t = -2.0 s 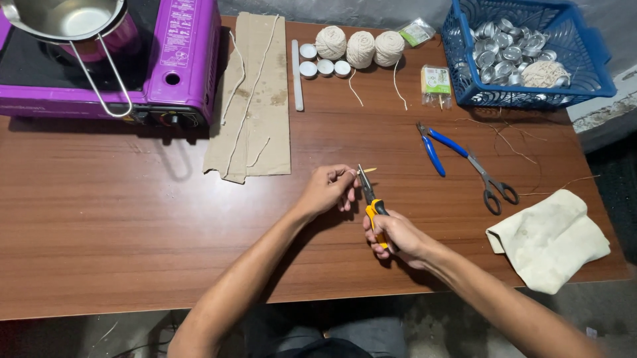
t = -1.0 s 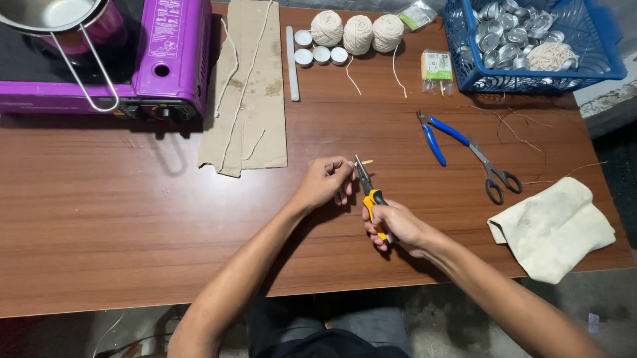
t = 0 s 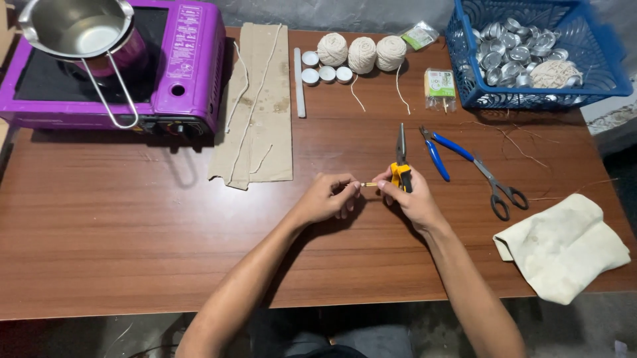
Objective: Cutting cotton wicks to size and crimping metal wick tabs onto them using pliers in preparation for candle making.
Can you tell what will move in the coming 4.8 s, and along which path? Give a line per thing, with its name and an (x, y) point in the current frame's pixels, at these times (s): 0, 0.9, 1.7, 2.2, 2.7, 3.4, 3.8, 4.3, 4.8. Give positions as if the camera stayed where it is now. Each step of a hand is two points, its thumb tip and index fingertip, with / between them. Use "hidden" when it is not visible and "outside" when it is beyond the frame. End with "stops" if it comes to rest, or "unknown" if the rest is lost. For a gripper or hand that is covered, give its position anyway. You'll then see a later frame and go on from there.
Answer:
yellow and black needle-nose pliers: (401, 167) (381, 162) (409, 153) (418, 164) (400, 175) (397, 177) stops
short wick with metal tab and toothpick: (367, 184) (363, 184) (361, 176) (358, 174) (362, 178) stops
left hand: (357, 185)/(359, 197) (358, 185)/(358, 197) (349, 177)/(350, 191) (346, 174)/(346, 188) (350, 180)/(351, 192) (350, 180)/(351, 192) (352, 181)/(352, 193) stops
right hand: (377, 183)/(384, 175) (364, 185)/(367, 175) (402, 164)/(392, 146) (417, 175)/(408, 146) (405, 180)/(393, 168) (405, 184)/(392, 169) stops

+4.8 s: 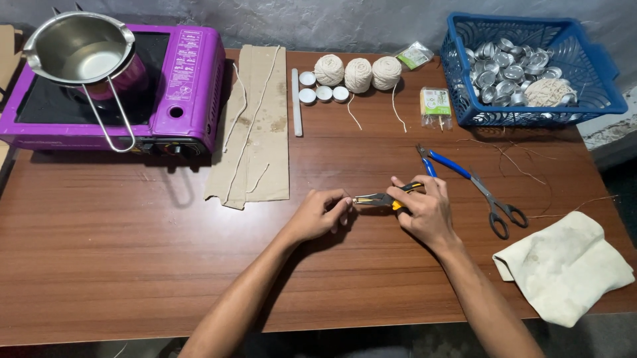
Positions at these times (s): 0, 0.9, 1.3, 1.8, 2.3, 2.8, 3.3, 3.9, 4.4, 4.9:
short wick with metal tab and toothpick: (362, 200) (362, 201) (363, 203) (363, 202) (365, 202) (370, 209) stops
left hand: (350, 201)/(352, 214) (350, 202)/(352, 214) (352, 203)/(354, 214) (352, 203)/(355, 215) (353, 203)/(356, 212) (359, 210)/(363, 217) (361, 210)/(365, 220) (359, 210)/(364, 217) (359, 210)/(361, 214) (360, 212)/(358, 221)
right hand: (401, 205)/(387, 191) (402, 206)/(388, 191) (403, 204)/(392, 194) (401, 204)/(392, 194) (404, 201)/(393, 190) (377, 211)/(380, 196) stops

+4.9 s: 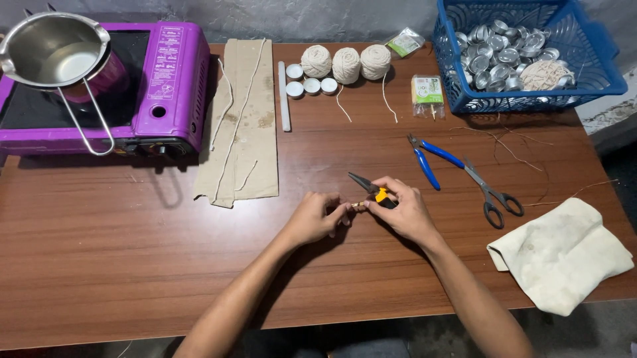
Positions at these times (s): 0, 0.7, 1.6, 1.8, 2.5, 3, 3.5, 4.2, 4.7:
yellow and black needle-nose pliers: (380, 193) (380, 192) (390, 187) (390, 185) (390, 199) (388, 201) (414, 180) (395, 189) (395, 190)
short wick with metal tab and toothpick: (359, 205) (360, 203) (359, 196) (361, 199) (360, 202) (358, 201) (356, 193) stops
left hand: (350, 207)/(348, 216) (349, 203)/(350, 210) (345, 199)/(345, 207) (345, 203)/(343, 209) (353, 199)/(355, 210) (352, 202)/(353, 215) (342, 196)/(343, 205) stops
right hand: (367, 205)/(365, 190) (364, 204)/(365, 189) (376, 195)/(379, 181) (372, 195)/(374, 186) (371, 201)/(375, 192) (369, 202)/(372, 196) (398, 185)/(420, 188) (389, 195)/(403, 197) (393, 194)/(402, 198)

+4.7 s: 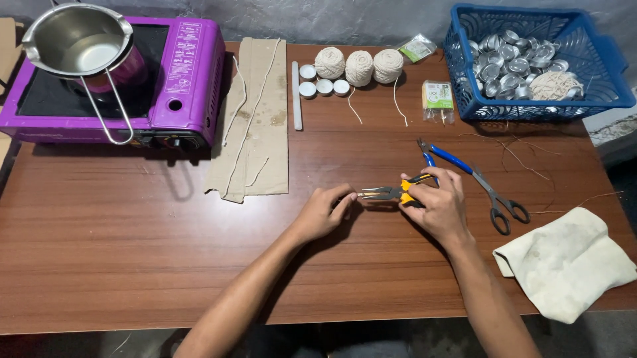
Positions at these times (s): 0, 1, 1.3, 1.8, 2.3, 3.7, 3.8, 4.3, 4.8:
left hand: (355, 196)/(356, 205) (356, 197)/(356, 207) (356, 196)/(355, 209) (357, 197)/(355, 208) (356, 195)/(355, 208) (366, 203)/(368, 218) stops
right hand: (401, 196)/(411, 200) (401, 198)/(412, 203) (401, 198)/(412, 203) (405, 199)/(414, 204) (401, 201)/(413, 204) (380, 203)/(407, 209) stops

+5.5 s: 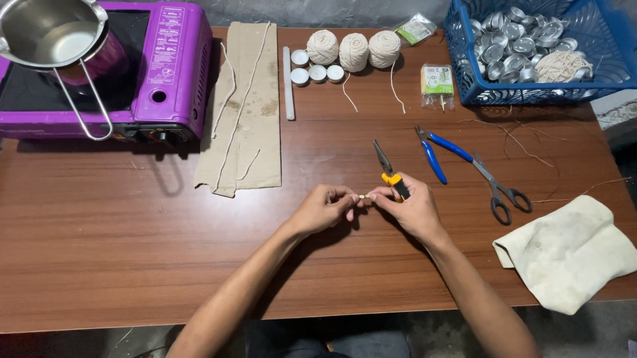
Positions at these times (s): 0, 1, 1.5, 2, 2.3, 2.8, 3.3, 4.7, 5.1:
short wick with metal tab and toothpick: (364, 196) (351, 183) (352, 193) stops
left hand: (355, 198)/(362, 204) (337, 186)/(342, 194) (343, 192)/(347, 203) stops
right hand: (370, 198)/(396, 201) (385, 192)/(405, 188) (381, 197)/(401, 193) (383, 197)/(401, 196) (384, 197)/(401, 198) (384, 197)/(402, 198) (385, 197)/(404, 198) (387, 195)/(406, 197) (382, 198)/(405, 183)

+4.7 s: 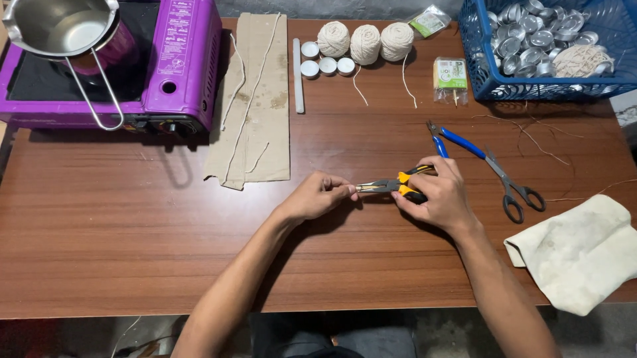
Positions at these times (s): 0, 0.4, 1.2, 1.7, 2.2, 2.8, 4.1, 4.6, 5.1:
right hand: (397, 191)/(416, 193) (391, 193)/(415, 178) (397, 187)/(403, 178) (398, 185)/(399, 169) (407, 183)/(417, 188) (403, 187)/(417, 188) (398, 188)/(409, 174) (397, 187)/(400, 173) (398, 187)/(404, 176)

